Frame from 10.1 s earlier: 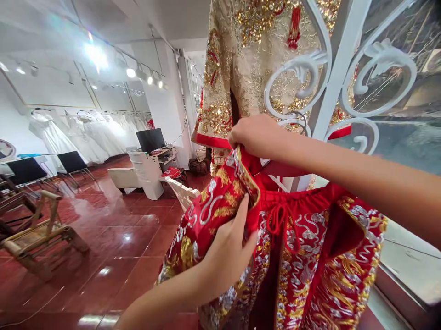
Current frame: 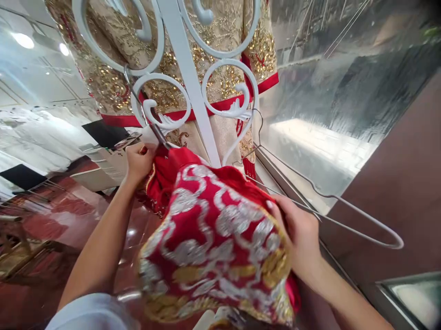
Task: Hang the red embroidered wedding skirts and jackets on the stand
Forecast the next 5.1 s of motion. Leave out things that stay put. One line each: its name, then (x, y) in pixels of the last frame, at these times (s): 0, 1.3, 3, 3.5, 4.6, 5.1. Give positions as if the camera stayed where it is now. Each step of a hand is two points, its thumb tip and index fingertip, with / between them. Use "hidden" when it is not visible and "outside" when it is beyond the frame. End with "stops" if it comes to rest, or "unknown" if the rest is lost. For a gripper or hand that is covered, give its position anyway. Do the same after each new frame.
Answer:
red embroidered jacket: (214, 234) (172, 200) (210, 198) (209, 207) (200, 204) (198, 212)
right hand: (269, 210)/(258, 208) (256, 118)/(297, 146) (271, 242)/(269, 228) (312, 236)/(303, 227) (227, 205)/(239, 209) (251, 143)/(252, 151)

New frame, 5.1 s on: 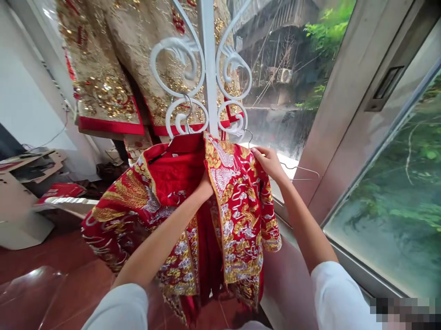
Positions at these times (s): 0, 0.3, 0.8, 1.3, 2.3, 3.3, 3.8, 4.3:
red embroidered jacket: (210, 206) (209, 214) (202, 218) (186, 226) (199, 223) (201, 212) (200, 199) (200, 197)
right hand: (251, 148)/(248, 155) (251, 147)/(256, 156) (240, 149)/(237, 150) (235, 145)/(239, 157) (216, 144)/(229, 149) (237, 231)/(242, 243) (203, 218)/(207, 223) (232, 271)/(239, 264)

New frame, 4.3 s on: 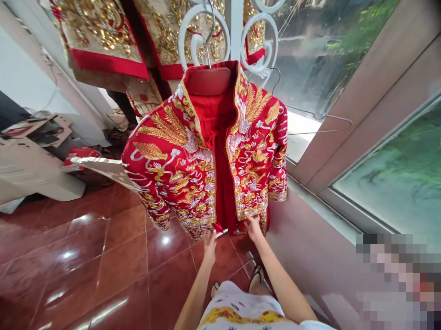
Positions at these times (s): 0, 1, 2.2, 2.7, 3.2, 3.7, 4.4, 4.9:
left hand: (215, 230)/(212, 230) (233, 237)/(232, 236) (237, 235)/(236, 230) (237, 234)/(234, 231) (237, 236)/(229, 230) (237, 236)/(229, 231) (235, 235)/(231, 233) (234, 234)/(228, 229)
right hand: (245, 215)/(250, 211) (243, 232)/(243, 228) (242, 237)/(245, 236) (241, 235)/(244, 235) (238, 236)/(239, 232) (243, 240)/(245, 249) (235, 232)/(238, 242) (237, 234)/(239, 239)

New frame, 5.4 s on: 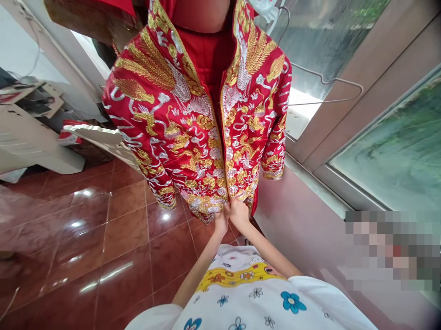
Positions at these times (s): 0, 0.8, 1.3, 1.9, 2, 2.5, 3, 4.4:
red embroidered jacket: (207, 119) (212, 133) (213, 133) (213, 128) (213, 126) (210, 129) (193, 117) (229, 170)
dark red clip hanger: (201, 14) (201, 14) (201, 14) (201, 14) (201, 14) (201, 14) (204, 24) (228, 152)
left hand: (228, 204)/(224, 203) (226, 201)/(224, 205) (223, 181)/(226, 184) (216, 151)/(216, 154) (218, 150)/(216, 155) (218, 151)/(215, 156) (178, 116)/(178, 114) (194, 164)/(191, 166)
right hand: (228, 205)/(230, 207) (223, 180)/(222, 186) (223, 175)/(222, 179) (217, 145)/(217, 150) (216, 135)/(216, 137) (207, 59)/(207, 40) (249, 19)/(248, 33) (256, 154)/(259, 159)

